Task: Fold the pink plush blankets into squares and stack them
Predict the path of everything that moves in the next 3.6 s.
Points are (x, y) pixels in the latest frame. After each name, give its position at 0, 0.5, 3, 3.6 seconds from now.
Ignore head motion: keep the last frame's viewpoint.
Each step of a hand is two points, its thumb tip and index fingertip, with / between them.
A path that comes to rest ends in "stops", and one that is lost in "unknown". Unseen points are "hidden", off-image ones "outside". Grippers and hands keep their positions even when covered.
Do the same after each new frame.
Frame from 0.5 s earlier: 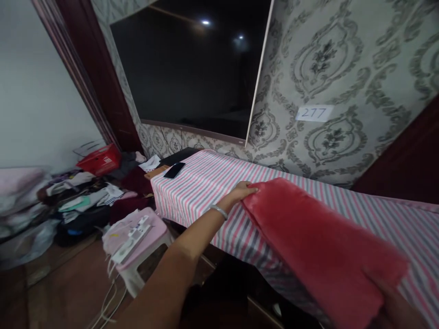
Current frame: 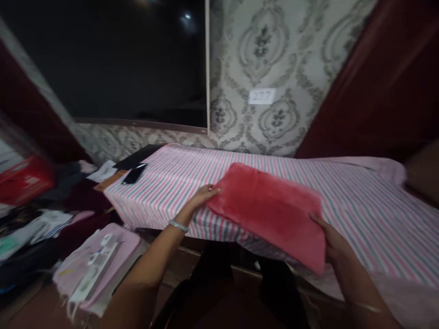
folded pink plush blanket: (270, 212) (262, 199) hidden (288, 209)
left hand: (222, 189)/(219, 189) (231, 168)/(227, 168) unknown
right hand: (303, 216)/(295, 216) (309, 207)/(299, 207) unknown

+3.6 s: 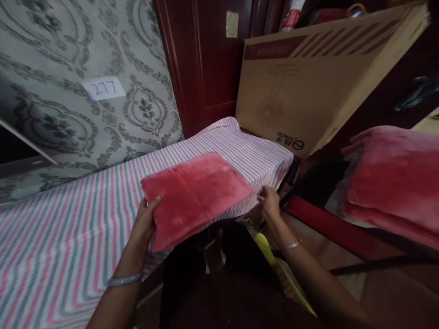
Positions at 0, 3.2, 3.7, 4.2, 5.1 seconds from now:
folded pink plush blanket: (193, 196) outside outside outside outside
left hand: (163, 196)/(157, 193) outside (432, 95)/(409, 98) outside outside
right hand: (259, 183)/(256, 187) outside unknown

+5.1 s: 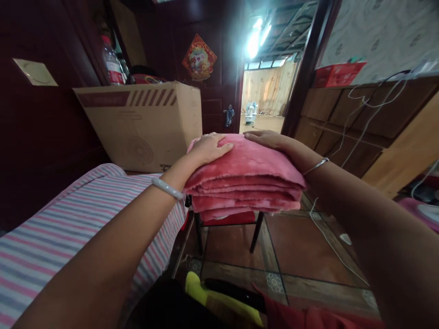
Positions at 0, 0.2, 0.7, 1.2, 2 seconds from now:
folded pink plush blanket: (245, 164) (247, 163) (243, 166) (243, 167) (207, 198)
left hand: (232, 145)/(228, 138) (228, 150)/(228, 140) (197, 157)/(192, 146) (196, 161)/(194, 153) outside

